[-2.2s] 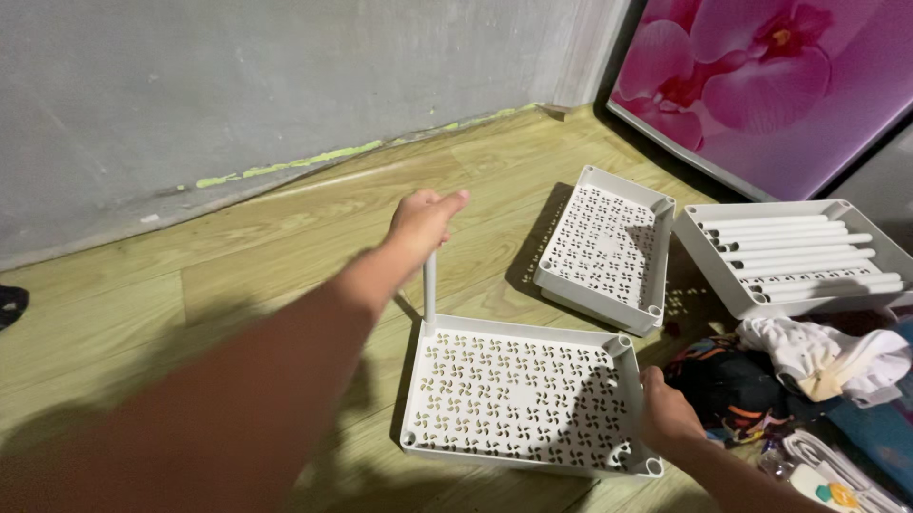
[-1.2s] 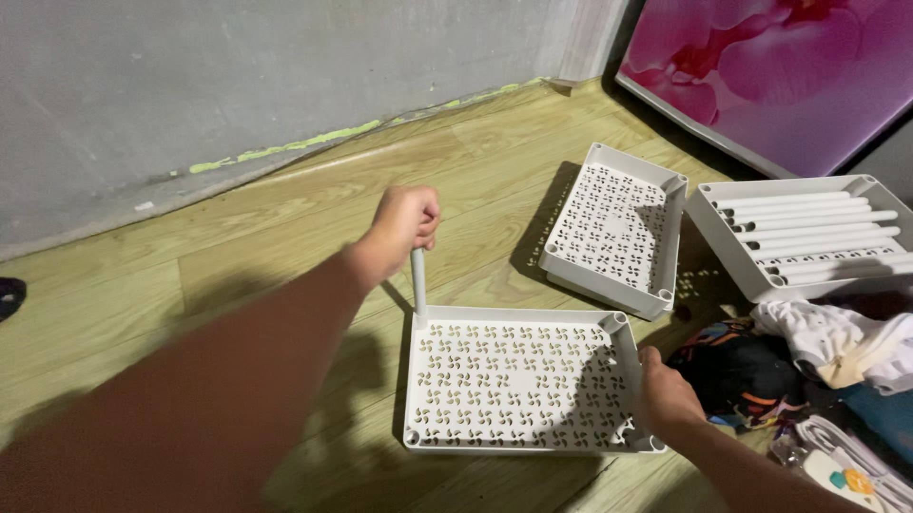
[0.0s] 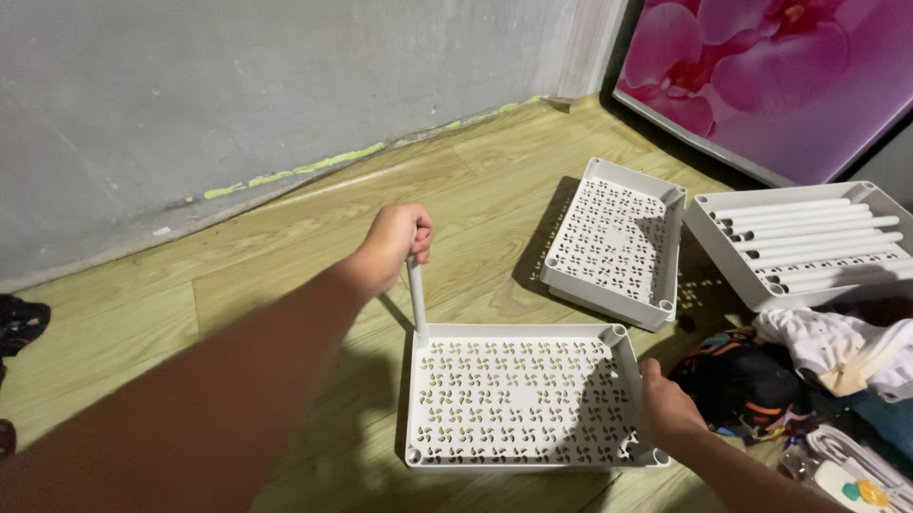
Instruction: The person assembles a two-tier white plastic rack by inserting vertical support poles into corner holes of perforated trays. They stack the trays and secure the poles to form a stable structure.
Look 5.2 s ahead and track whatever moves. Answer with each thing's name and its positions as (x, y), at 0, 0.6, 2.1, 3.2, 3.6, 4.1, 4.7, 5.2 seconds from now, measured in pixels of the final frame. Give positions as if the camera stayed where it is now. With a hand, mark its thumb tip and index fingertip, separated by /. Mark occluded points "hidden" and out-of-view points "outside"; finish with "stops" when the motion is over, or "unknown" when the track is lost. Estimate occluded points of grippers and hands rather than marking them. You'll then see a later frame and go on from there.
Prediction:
white perforated plastic tray: (525, 398) (526, 400) (523, 378) (519, 374) (527, 383) stops
white plastic support pole: (415, 282) (422, 294) (435, 246) (423, 244) stops
white plastic support pole: hidden hidden hidden hidden hidden hidden (830, 241) (875, 198)
left hand: (427, 217)/(415, 233) (416, 206)/(421, 232) (445, 189)/(438, 209) (430, 224)/(412, 217) (473, 277)/(453, 268) (545, 264)/(515, 240) (582, 258)/(560, 236) (639, 236)/(612, 207)
right hand: (649, 399)/(645, 372) (649, 395)/(650, 381) (644, 396)/(660, 378) (637, 430)/(638, 405) (683, 335)/(683, 330) (743, 270)/(738, 264) (749, 264)/(746, 247) outside

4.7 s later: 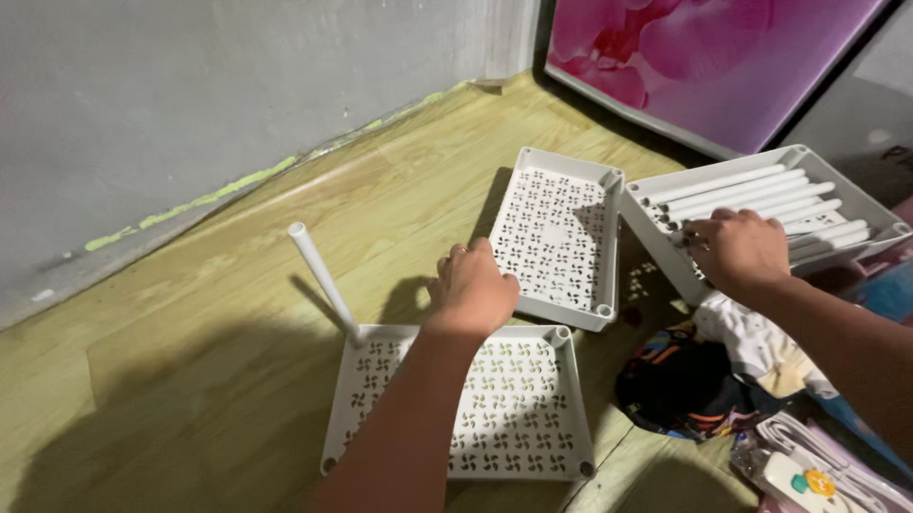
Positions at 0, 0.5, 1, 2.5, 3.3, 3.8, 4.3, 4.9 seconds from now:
white plastic support pole: (327, 284) (327, 284) (327, 284) (342, 307) (335, 354) stops
white plastic support pole: (770, 218) (799, 188) (675, 266) (614, 311) (624, 334) (632, 327) (628, 334) (617, 321)
left hand: (507, 279)/(484, 254) (550, 263)/(522, 228) (542, 313)/(507, 265) (342, 247)/(356, 239) (415, 262)/(381, 201) (415, 260)/(380, 204) (417, 263)/(382, 213) (416, 265)/(385, 223)
right hand: (693, 250)/(689, 232) (856, 91)/(878, 90) (764, 186)/(740, 189) (640, 263)/(638, 255) (641, 290)/(660, 302) (659, 308)/(669, 291) (633, 310)/(672, 325) (655, 293)/(678, 282)

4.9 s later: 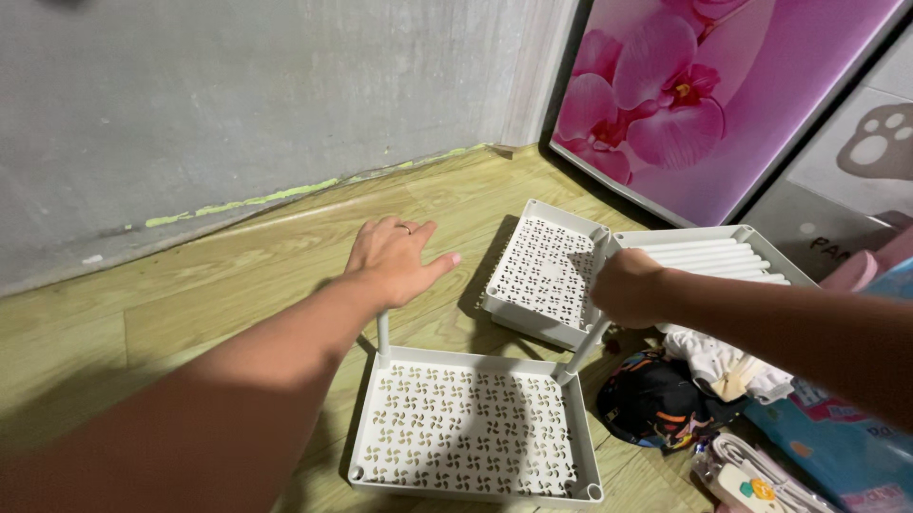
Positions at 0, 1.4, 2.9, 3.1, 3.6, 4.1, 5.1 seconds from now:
white plastic support pole: (382, 322) (386, 321) (392, 317) (394, 315) (396, 316) (399, 317) (407, 313)
white plastic support pole: (593, 335) (590, 338) (603, 327) (605, 319) (611, 316) (606, 318) (616, 312)
right hand: (623, 315)/(641, 308) (607, 325)/(614, 319) (589, 345)/(601, 337) (571, 334)/(561, 329) (621, 256)/(612, 281) (623, 284)/(620, 293) (652, 269)/(634, 299)

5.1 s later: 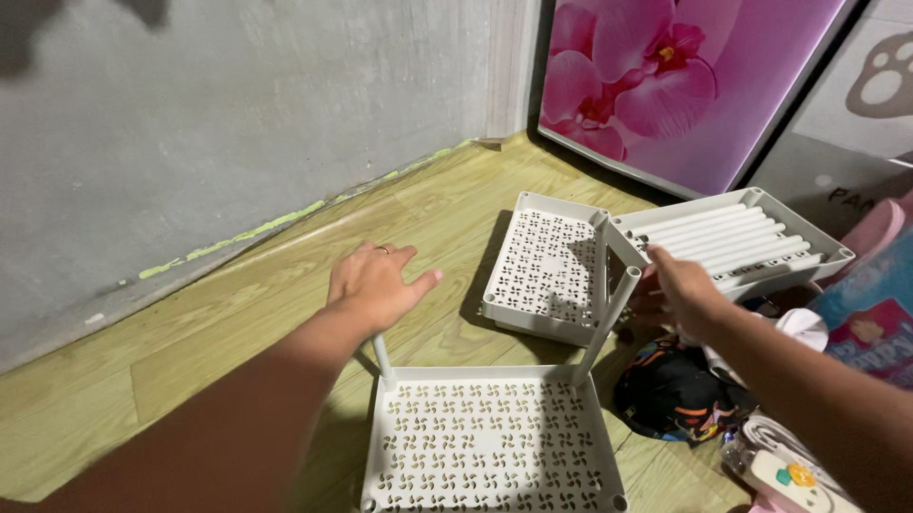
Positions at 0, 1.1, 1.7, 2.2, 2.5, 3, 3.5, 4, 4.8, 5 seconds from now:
white perforated plastic tray: (488, 443) (488, 443) (488, 443) (488, 443) (488, 443) (478, 445) (456, 436) (487, 452) (463, 444) (465, 432)
white plastic support pole: (379, 346) (384, 336) (384, 332) (386, 335) (376, 346) (330, 384) (305, 509) (609, 503) stops
white plastic support pole: (606, 325) (606, 325) (606, 325) (606, 325) (606, 325) (606, 325) (606, 325) (606, 325) (307, 367) (300, 401)
white plastic support pole: hidden (746, 265) (730, 254) (747, 265) (770, 235) (766, 237) (671, 264) (614, 309) (635, 353) (626, 359)
left hand: (438, 276)/(410, 252) (433, 266)/(405, 252) (431, 267)/(404, 255) (416, 277)/(402, 264) (384, 301)/(390, 297) (323, 345)/(329, 335) (325, 475)/(310, 482) (444, 323)/(449, 315) (307, 320)/(300, 323) (309, 346)/(297, 347)
right hand: (651, 248)/(638, 283) (691, 293)/(672, 282) (684, 284)/(672, 281) (732, 251)/(738, 254) (808, 186)/(800, 187) (851, 142)/(848, 131) (738, 187)/(725, 180) (655, 252)/(650, 236) (676, 288)/(675, 283) (678, 290)/(677, 284)

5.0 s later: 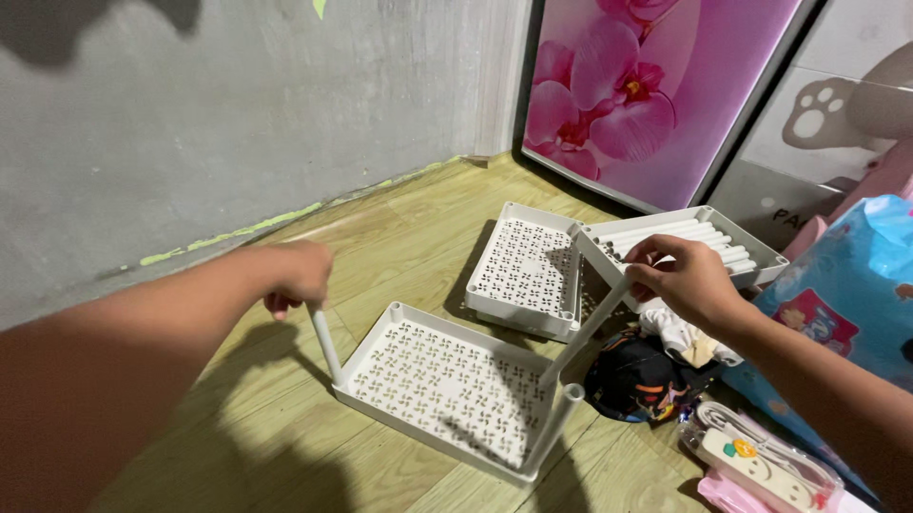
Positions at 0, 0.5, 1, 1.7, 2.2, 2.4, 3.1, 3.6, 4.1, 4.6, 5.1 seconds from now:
white plastic support pole: (321, 328) (319, 363) (316, 372) (314, 367) (311, 357) (312, 356) (312, 348) (306, 348) (314, 346) (303, 352) (300, 344)
white plastic support pole: (589, 326) (597, 311) (568, 303) (563, 313) stops
left hand: (317, 306)/(305, 306) (374, 319)/(348, 311) (378, 287)/(354, 266) (383, 284)/(357, 264) (384, 281)/(359, 264) (385, 281)/(359, 263) (383, 273)/(356, 257) (383, 273)/(357, 257) (384, 274)/(356, 256) stops
right hand: (631, 267)/(631, 264) (637, 260)/(637, 256) (586, 264)/(577, 258) (561, 282)/(585, 295) (578, 297)/(591, 286) (569, 292)/(582, 289) (573, 301)/(572, 289) (576, 305)/(594, 296) (579, 297)/(595, 293) (575, 299)/(597, 299) (575, 292)/(586, 290)

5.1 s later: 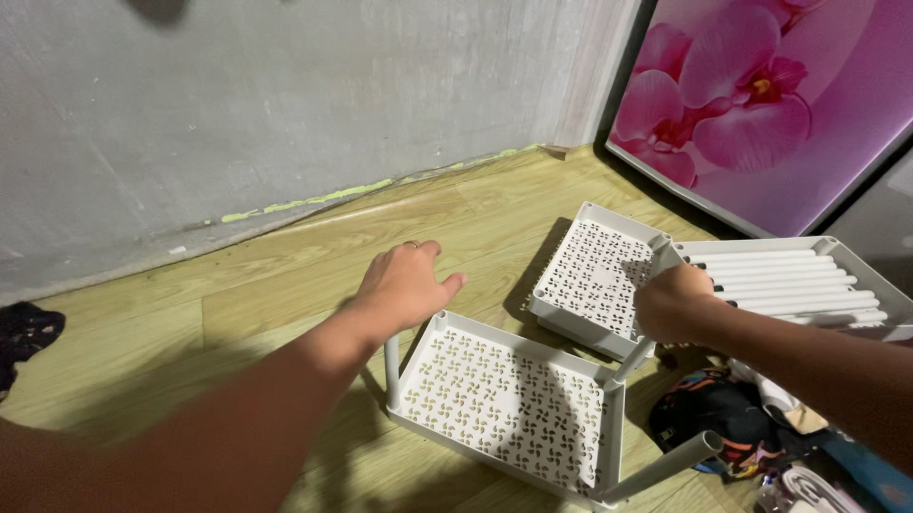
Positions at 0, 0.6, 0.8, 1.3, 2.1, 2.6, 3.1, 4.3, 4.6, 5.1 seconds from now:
white perforated plastic tray: (508, 405) (508, 405) (508, 405) (508, 405) (516, 416) (483, 395) (436, 386) (463, 367) stops
white plastic support pole: (391, 359) (392, 361) (391, 360) (390, 361) (387, 367) (554, 259) stops
white plastic support pole: (645, 345) (655, 347) (652, 349) (649, 352) (674, 342) (627, 421) (493, 462) (355, 384) stops
left hand: (459, 280)/(434, 252) (457, 279)/(433, 253) (457, 281)/(433, 252) (464, 286)/(434, 260) (407, 353)/(368, 352) (404, 290)/(387, 271) (509, 393)/(501, 385) (337, 342)/(350, 335) (430, 339)/(439, 323) (500, 333)/(510, 306)
right hand: (658, 320)/(671, 320) (683, 334)/(683, 324) (668, 349)/(689, 340) (659, 345)/(677, 340) (666, 312)/(680, 317) (610, 359)/(620, 367) (557, 279)/(545, 294) (766, 358)/(764, 347) (779, 363)/(775, 353) (749, 332)/(736, 327)

